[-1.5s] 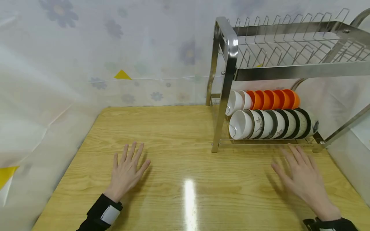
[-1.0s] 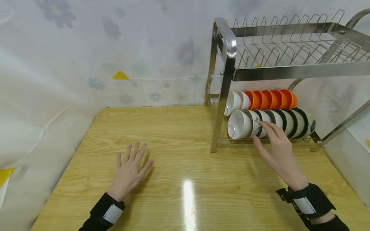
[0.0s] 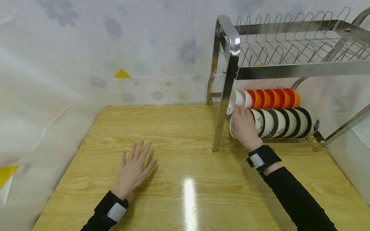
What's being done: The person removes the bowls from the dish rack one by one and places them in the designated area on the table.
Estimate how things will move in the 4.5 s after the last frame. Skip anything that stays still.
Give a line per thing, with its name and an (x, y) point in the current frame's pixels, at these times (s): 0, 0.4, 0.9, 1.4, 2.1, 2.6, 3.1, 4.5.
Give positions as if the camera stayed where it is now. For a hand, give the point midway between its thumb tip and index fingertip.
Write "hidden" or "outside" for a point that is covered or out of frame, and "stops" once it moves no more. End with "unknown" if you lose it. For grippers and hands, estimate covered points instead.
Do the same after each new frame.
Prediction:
white bowl: (233, 126) (233, 126) (233, 124) (230, 117) (232, 116) (228, 114) (219, 113) (204, 121)
right hand: (237, 114) (235, 114) (232, 113) (232, 111) (241, 105) (240, 107) (233, 109) (211, 114)

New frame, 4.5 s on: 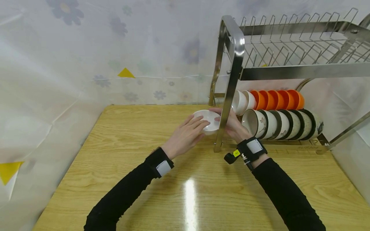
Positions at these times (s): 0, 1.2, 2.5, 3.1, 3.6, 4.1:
white bowl: (207, 121) (201, 125) (190, 124) (188, 128) (187, 131) (187, 132)
left hand: (208, 130) (201, 138) (192, 136) (189, 139) (187, 143) (188, 145)
right hand: (213, 114) (212, 112) (223, 113) (225, 116) stops

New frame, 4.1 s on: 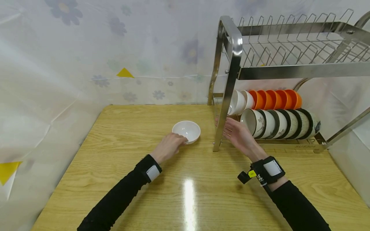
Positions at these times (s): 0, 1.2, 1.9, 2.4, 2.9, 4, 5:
right hand: (224, 118) (224, 119) (227, 114) (229, 106) (232, 95) (231, 98) (236, 89)

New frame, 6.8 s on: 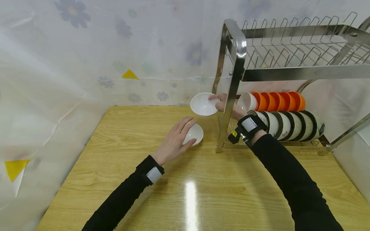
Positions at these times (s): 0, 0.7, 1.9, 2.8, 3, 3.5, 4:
white bowl: (205, 104) (201, 111) (191, 120) (188, 128) (189, 130) stops
left hand: (199, 130) (204, 126) (194, 136) (191, 143) stops
right hand: (214, 103) (209, 111) (207, 98) (209, 98) unknown

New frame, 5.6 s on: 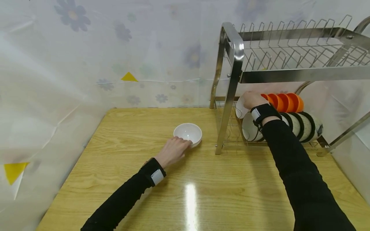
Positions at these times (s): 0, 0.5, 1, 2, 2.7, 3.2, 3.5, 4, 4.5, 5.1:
white bowl: (242, 107) (241, 108) (241, 107) (242, 106) (238, 102) (227, 105) (220, 108) (207, 111) (202, 115) (202, 116)
left hand: (191, 147) (191, 148) (192, 147) (192, 147) (195, 145) (198, 131) (199, 126) (203, 121) (207, 124) (205, 130)
right hand: (248, 103) (249, 104) (251, 98) (246, 98) (246, 96) unknown

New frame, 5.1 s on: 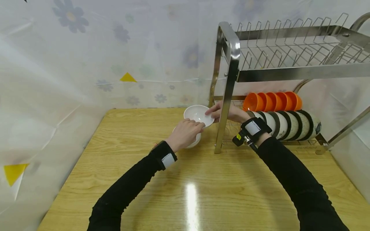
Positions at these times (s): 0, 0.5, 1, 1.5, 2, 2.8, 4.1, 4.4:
white bowl: (199, 116) (197, 117) (193, 119) (187, 122) (187, 128) (186, 132) stops
left hand: (203, 131) (202, 130) (198, 132) (192, 136) (191, 141) (190, 145) (195, 141) (195, 141)
right hand: (209, 115) (206, 109) (213, 103) (223, 104) (236, 105) (246, 112) (247, 117) (247, 117)

